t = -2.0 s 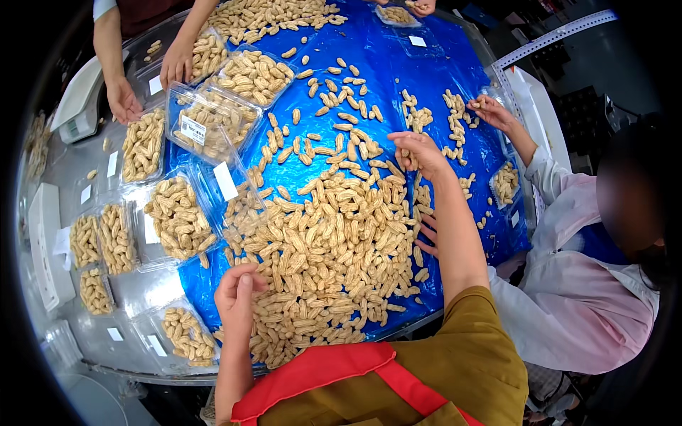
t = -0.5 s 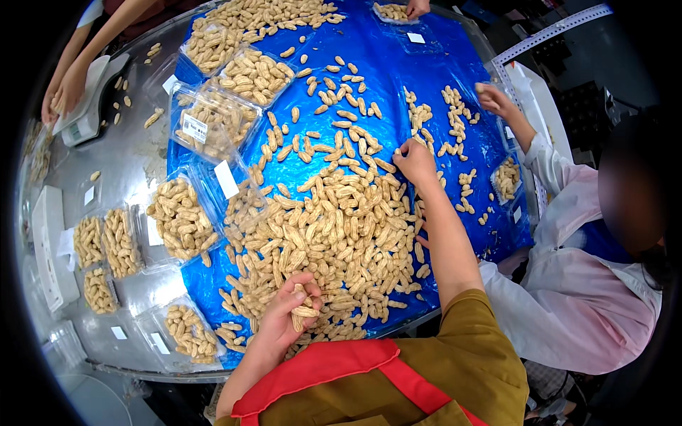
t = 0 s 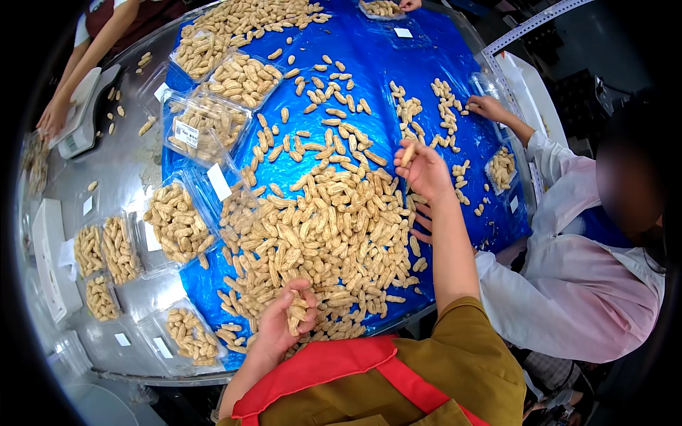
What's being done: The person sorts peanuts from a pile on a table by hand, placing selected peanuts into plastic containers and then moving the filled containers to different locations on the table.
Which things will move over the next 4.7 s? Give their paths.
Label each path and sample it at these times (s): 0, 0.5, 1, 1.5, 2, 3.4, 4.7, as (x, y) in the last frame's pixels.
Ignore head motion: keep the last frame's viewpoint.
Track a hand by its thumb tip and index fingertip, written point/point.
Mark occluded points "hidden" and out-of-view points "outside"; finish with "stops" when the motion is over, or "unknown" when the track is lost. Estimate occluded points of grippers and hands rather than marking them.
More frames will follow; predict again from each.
handful of peanuts: (296, 311) (292, 320) (288, 319) (284, 319) (280, 330) hidden hidden
left hand: (286, 293)/(303, 283) (283, 303)/(295, 288) (277, 301)/(288, 284) (273, 300)/(285, 285) (270, 310)/(281, 296) (259, 394)/(260, 401) (265, 383)/(266, 383)
right hand: (416, 141)/(402, 141) (386, 161)/(391, 153) (383, 172)/(385, 174) (408, 151)/(402, 163) (378, 160)/(382, 153) (391, 152)/(393, 141) (397, 141)/(392, 149)

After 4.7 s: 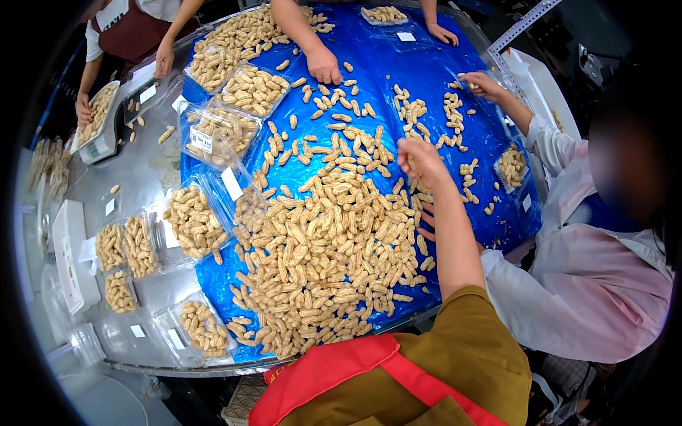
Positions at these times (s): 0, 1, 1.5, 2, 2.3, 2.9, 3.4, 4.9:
handful of peanuts: hidden (305, 330) (325, 306) (300, 304) (209, 331) (206, 321) hidden hidden
left hand: (273, 378)/(274, 378) (315, 318)/(324, 319) (312, 280)/(336, 281) (277, 285)/(296, 276) (187, 326)/(198, 311) (193, 332)/(179, 319) (223, 318)/(202, 298) (281, 297)/(269, 274)
right hand: (401, 141)/(397, 149) (379, 162)/(380, 161) (314, 267)/(314, 268) (299, 323)/(291, 318) (321, 280)/(317, 276) (348, 257)/(343, 254) (388, 172)/(387, 168) (380, 138)/(365, 137)

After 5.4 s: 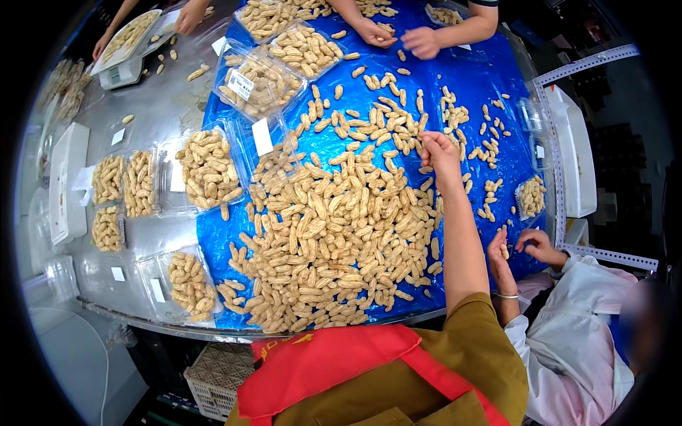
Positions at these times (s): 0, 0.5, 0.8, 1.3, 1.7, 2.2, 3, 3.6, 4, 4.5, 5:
handful of peanuts: (424, 149) (405, 143) (395, 140) (430, 150) (424, 148) (417, 146) (428, 157) hidden hidden hidden (389, 154)
right hand: (424, 137)/(419, 136) (374, 140)/(378, 134) (388, 133)/(389, 139) (436, 140)/(429, 141) (389, 154)/(390, 145) (413, 131)/(412, 131) (422, 135)/(415, 142) (389, 141)/(388, 138) (370, 142)/(370, 135) (346, 148)/(350, 145) (373, 132)/(381, 144)

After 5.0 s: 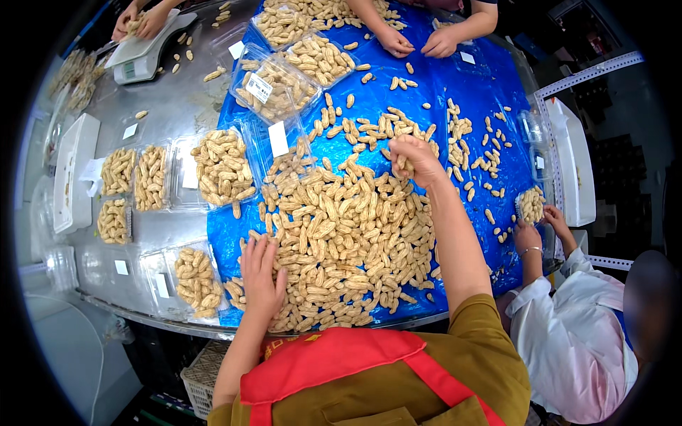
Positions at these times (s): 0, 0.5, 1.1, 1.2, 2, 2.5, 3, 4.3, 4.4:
handful of peanuts: (404, 163) (389, 174) (385, 162) (385, 160) (312, 214) (266, 240) (208, 266) hidden hidden
left hand: (279, 269)/(274, 245) (282, 266)/(274, 238) (290, 256)/(284, 226) (291, 254)/(284, 225) (308, 261)/(297, 234) (212, 301)/(203, 287) (198, 314)/(184, 300) (203, 263)/(198, 254) (204, 261)/(199, 253)
right hand: (390, 141)/(398, 153) (374, 166)/(378, 171) (388, 145)/(391, 153) (372, 138)/(377, 147) (292, 185)/(296, 201) (262, 204)/(246, 223) (202, 238)/(194, 249) (306, 242)/(299, 241) (308, 242)/(301, 241)

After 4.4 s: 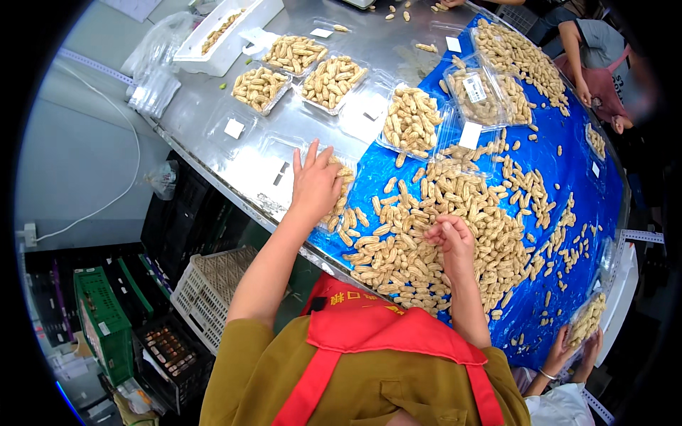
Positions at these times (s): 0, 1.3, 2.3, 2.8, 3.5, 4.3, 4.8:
clear clamshell container of peanuts: (586, 319) (586, 319) (586, 319) (586, 319) (586, 319) (586, 319) (348, 87)
left hand: (339, 178)/(338, 170) (385, 244)/(393, 234) unknown
right hand: (445, 224)/(438, 220) (514, 214)/(514, 211) (520, 197)/(517, 191) (502, 196)/(503, 187) (423, 102)/(413, 87) (370, 121)/(364, 122) (398, 130)/(397, 127)

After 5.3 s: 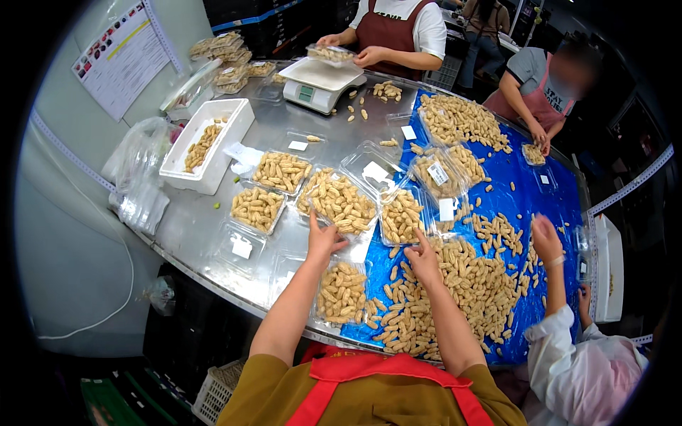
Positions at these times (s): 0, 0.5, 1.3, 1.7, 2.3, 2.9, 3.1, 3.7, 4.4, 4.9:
clear clamshell container of peanuts: (337, 200) (327, 185) (313, 160) (324, 149) (331, 145) (321, 71) stops
clear clamshell container of peanuts: (402, 216) (387, 183) (365, 143) (363, 138) stops
single peanut in shell: hidden (329, 216) (329, 216) (329, 216) (321, 221) (323, 229) (341, 199) (382, 251) (433, 318) (438, 312)
left hand: (336, 228)/(313, 211) (317, 208)/(303, 192) (299, 177)/(288, 167) (313, 159)/(301, 152) (313, 148)/(312, 146) (298, 170)/(300, 166) (288, 202)/(293, 197) (359, 252)/(375, 254) (419, 314)/(423, 309) (421, 308)/(426, 305)
right hand: (407, 250)/(416, 231) (391, 216)/(402, 198) (371, 166)/(377, 156) (380, 168)/(382, 160) (331, 240)/(328, 234) (325, 242)/(330, 241) (344, 209)/(345, 217) (374, 259)/(369, 253) (483, 250)/(483, 242) (493, 251)/(492, 242)

